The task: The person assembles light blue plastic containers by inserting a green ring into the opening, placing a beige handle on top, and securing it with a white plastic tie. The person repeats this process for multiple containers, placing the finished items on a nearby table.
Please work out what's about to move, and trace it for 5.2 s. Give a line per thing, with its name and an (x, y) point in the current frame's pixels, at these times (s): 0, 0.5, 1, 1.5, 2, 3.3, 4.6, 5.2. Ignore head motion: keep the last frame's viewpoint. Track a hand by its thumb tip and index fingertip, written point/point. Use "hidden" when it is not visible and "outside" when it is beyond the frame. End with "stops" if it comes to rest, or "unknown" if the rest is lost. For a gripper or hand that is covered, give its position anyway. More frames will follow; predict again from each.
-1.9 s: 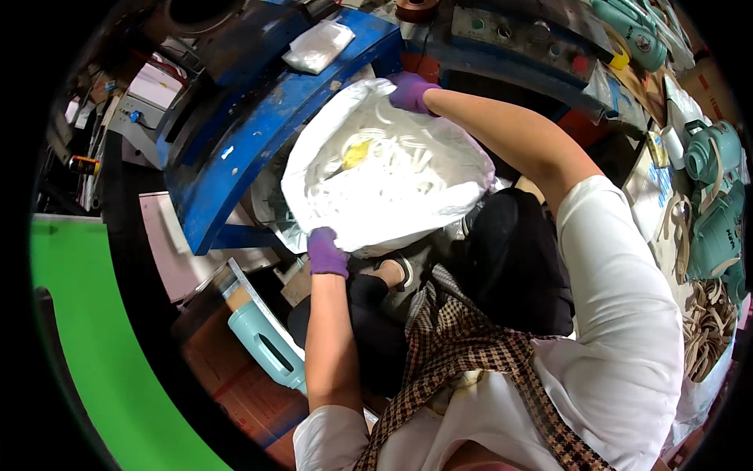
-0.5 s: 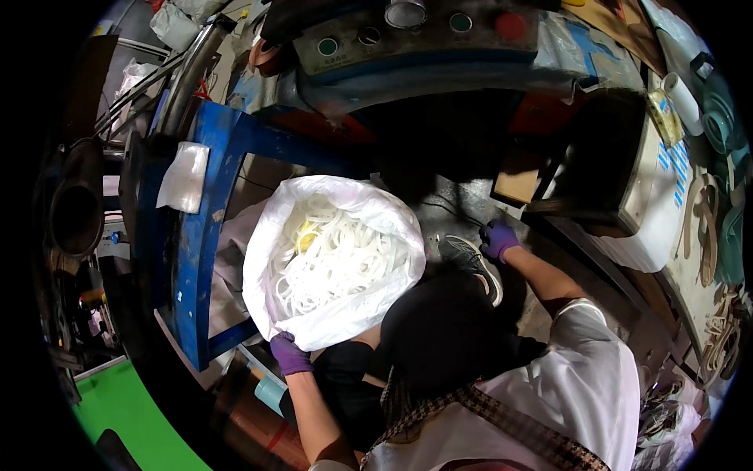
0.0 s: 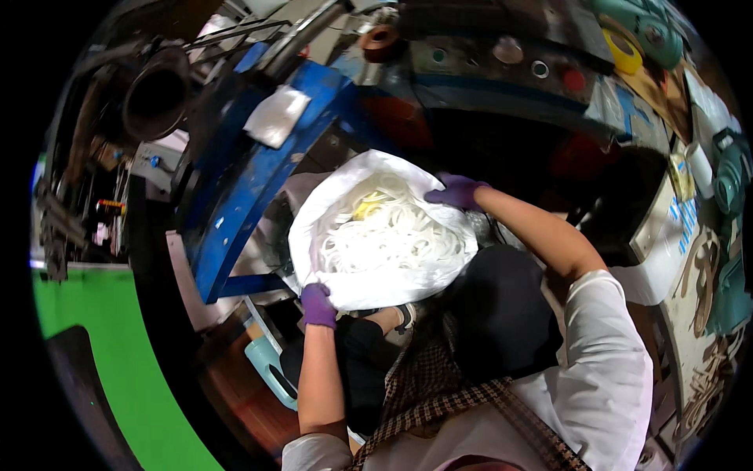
white sack of white plastic rings: (382, 233) (447, 202) (440, 231) (434, 222) (447, 216) stops
white sack of green plastic scraps: (280, 230) (280, 230) (280, 230) (280, 230) (329, 229) (324, 209) (283, 256) (283, 256)
left hand: (320, 283)/(320, 289) (382, 224)/(379, 215) (409, 235)/(370, 218) (304, 272)/(300, 255) (323, 263)/(307, 277) (371, 225)/(374, 212) (297, 267)/(298, 263) (384, 308)/(368, 309)
right hand: (426, 200)/(432, 185) (519, 181)/(506, 170) (494, 238)/(499, 222) (466, 223)/(474, 210) (324, 217)/(332, 195) (360, 188)/(360, 177) (366, 155)/(369, 140) (504, 149)/(495, 132)

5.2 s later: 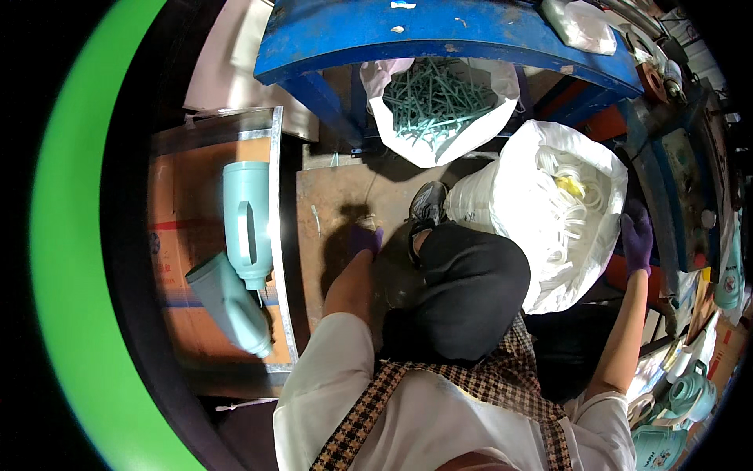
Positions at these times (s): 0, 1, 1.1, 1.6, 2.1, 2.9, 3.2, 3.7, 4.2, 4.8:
white sack of white plastic rings: (547, 214) (538, 210) (519, 185) (525, 182) (549, 194) stops
light blue plastic jug: (247, 224) (247, 224) (247, 224) (247, 224) (247, 224) (222, 221) (227, 271) (277, 287) (410, 311) (490, 327)
light blue plastic sprue: hidden hidden hidden hidden hidden hidden (227, 250) (316, 289) (461, 330) (415, 301)
left hand: (382, 226)/(362, 215) (507, 197)/(490, 189) (498, 161)/(491, 139) (480, 154)/(456, 145) (296, 288)/(304, 286) (222, 254)/(222, 248) (228, 268)/(215, 248) (333, 282)/(307, 252) (469, 339)/(479, 331) (438, 298)/(426, 262)
right hand: (622, 217)/(625, 199) (580, 223)/(595, 212) (597, 211)/(609, 202) (584, 197)/(599, 187) (645, 264)/(656, 234) (519, 364)/(518, 348) (487, 366)/(479, 354) (490, 376)/(489, 370) (439, 345)/(432, 327) (618, 387)/(638, 379)

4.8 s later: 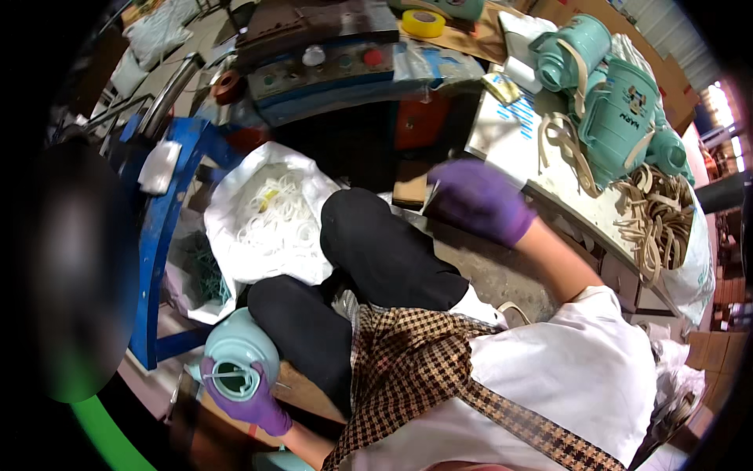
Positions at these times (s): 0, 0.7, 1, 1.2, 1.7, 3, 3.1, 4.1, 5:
light blue plastic jug: (240, 353) (203, 371) (190, 388) (185, 400) (188, 407) (191, 394) (190, 392) (201, 423) (227, 354)
yellow-handled knife: (269, 198) (269, 198) (269, 198) (269, 198) (287, 231) (317, 380) (310, 383) (264, 224) (264, 224)
light blue plastic sprue: (231, 376) (247, 376) (246, 391) (237, 392) (243, 388) (285, 373) (283, 375) (249, 287) hidden
left hand: (246, 362)/(206, 362) (266, 364)/(223, 367) (260, 373)/(226, 381) (255, 374)/(217, 384) (260, 371)/(220, 382) (270, 353)/(259, 349) (268, 351)/(256, 347) (255, 379)/(213, 385) (290, 358)/(256, 343)
right hand: (443, 209)/(428, 186) (261, 193)/(253, 191) (286, 195)/(281, 187) (284, 212)/(269, 203) (277, 233)/(287, 216) (292, 375)/(320, 384) (290, 378)/(313, 391) (257, 296)/(256, 292) (312, 374)/(290, 367)

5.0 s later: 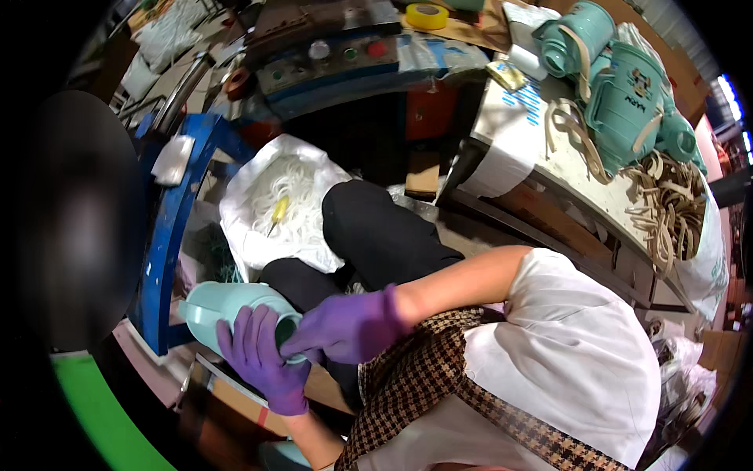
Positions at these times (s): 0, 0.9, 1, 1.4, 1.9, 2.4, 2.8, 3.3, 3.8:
light blue plastic jug: (241, 318) (314, 261) (317, 259) (312, 265) (284, 327) (78, 182) (87, 145) (70, 157) hidden
blue and white barcode sticker: hidden hidden (415, 138) (299, 215) (288, 227) hidden hidden hidden hidden
left hand: (304, 333)/(271, 316) (367, 338)/(408, 330) (374, 335)/(409, 328) (384, 337)/(405, 324) (345, 387)/(291, 368) (123, 226)/(82, 216) (122, 172)/(114, 134) (280, 253)/(259, 218) (255, 419)/(243, 416)
right hand: (327, 348)/(305, 340) (501, 106)/(498, 99) (436, 131)/(427, 122) (294, 201)/(298, 204) (284, 185)/(291, 175) (334, 241)/(323, 237) (393, 221)/(384, 214) (378, 133)/(361, 96) (385, 139)/(353, 126)

